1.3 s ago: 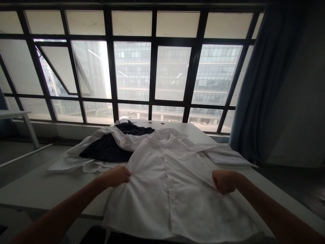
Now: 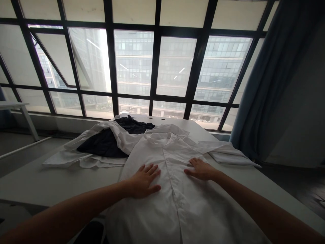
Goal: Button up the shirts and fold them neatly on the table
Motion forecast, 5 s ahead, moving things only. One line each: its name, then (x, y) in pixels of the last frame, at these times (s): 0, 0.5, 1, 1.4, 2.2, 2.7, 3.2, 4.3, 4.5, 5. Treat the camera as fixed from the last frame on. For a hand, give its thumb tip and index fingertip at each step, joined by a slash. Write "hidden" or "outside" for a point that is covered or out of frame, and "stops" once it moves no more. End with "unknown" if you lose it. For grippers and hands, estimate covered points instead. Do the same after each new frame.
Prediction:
white button-up shirt: (170, 183) (166, 167) (165, 164) (165, 162) (165, 163) (165, 166) (165, 162) stops
left hand: (160, 188)/(161, 171) (152, 137)/(150, 139) (156, 136)/(154, 135) (151, 132)/(150, 134) (158, 135)/(158, 134) (161, 139)/(162, 138) (162, 138)/(161, 139) stops
right hand: (184, 171)/(188, 162) (177, 140)/(180, 144) (172, 135)/(172, 133) (176, 132)/(176, 132) (170, 133)/(167, 134) (164, 141)/(163, 139) (163, 140)/(163, 141) (164, 136)/(163, 138) stops

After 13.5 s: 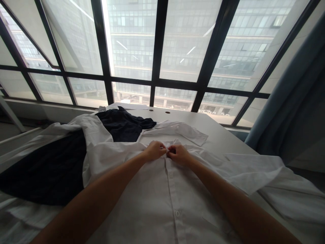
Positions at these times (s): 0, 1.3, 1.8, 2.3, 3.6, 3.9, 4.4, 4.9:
white button-up shirt: (171, 199) (169, 186) (166, 179) (166, 188) (160, 192) (161, 224) (160, 196) (159, 164)
left hand: (166, 150)/(166, 153) (155, 143)/(151, 141) (157, 129)/(156, 123) (132, 136)/(127, 135) (158, 159)/(156, 150) (160, 197)/(159, 175) (157, 191)/(158, 172) (157, 161)/(158, 157)
right hand: (168, 154)/(167, 155) (181, 143)/(183, 143) (180, 133)/(178, 129) (172, 151)/(173, 144) (161, 160)/(164, 150) (161, 209)/(164, 179) unknown

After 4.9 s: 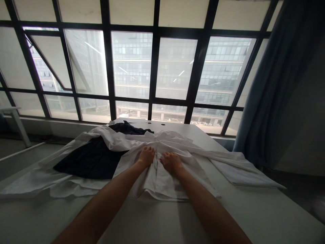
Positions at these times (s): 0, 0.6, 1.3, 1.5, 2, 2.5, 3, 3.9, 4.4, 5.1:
white button-up shirt: (156, 159) (158, 170) (162, 185) (161, 188) (158, 181) (159, 178) (158, 172) (158, 173) (160, 170) (160, 183)
left hand: (155, 156)/(156, 155) (157, 198)/(160, 180) (148, 182)/(149, 170) (144, 183)/(144, 174) (155, 163)/(152, 156) (146, 150)/(144, 145) (149, 136)/(148, 133) (149, 139)/(145, 141) (152, 130)/(151, 129) (125, 138)/(121, 137)
right hand: (161, 159)/(163, 157) (178, 179)/(181, 169) (176, 176)/(178, 165) (176, 188)/(180, 173) (173, 163)/(175, 157) (176, 151)/(181, 150) (163, 139)/(165, 134) (168, 137)/(170, 136) (175, 132)/(176, 133) (160, 158)/(160, 154)

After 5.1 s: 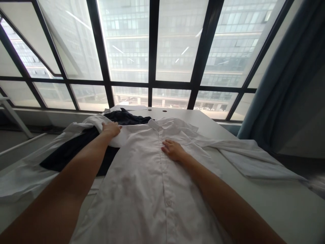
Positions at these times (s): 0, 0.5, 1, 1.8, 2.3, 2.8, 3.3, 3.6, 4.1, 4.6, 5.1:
white button-up shirt: (162, 174) (162, 171) (163, 175) (164, 193) (163, 191) (164, 187) (161, 169) (163, 162) stops
right hand: (162, 147)/(162, 143) (162, 147)/(163, 142) (171, 138)/(168, 144) (168, 188)/(165, 185) outside/(197, 222) (193, 224)/(207, 223) (167, 186)/(161, 169) (167, 186)/(161, 171) (168, 181)/(164, 174) (162, 193)/(155, 176) (162, 197)/(152, 182)

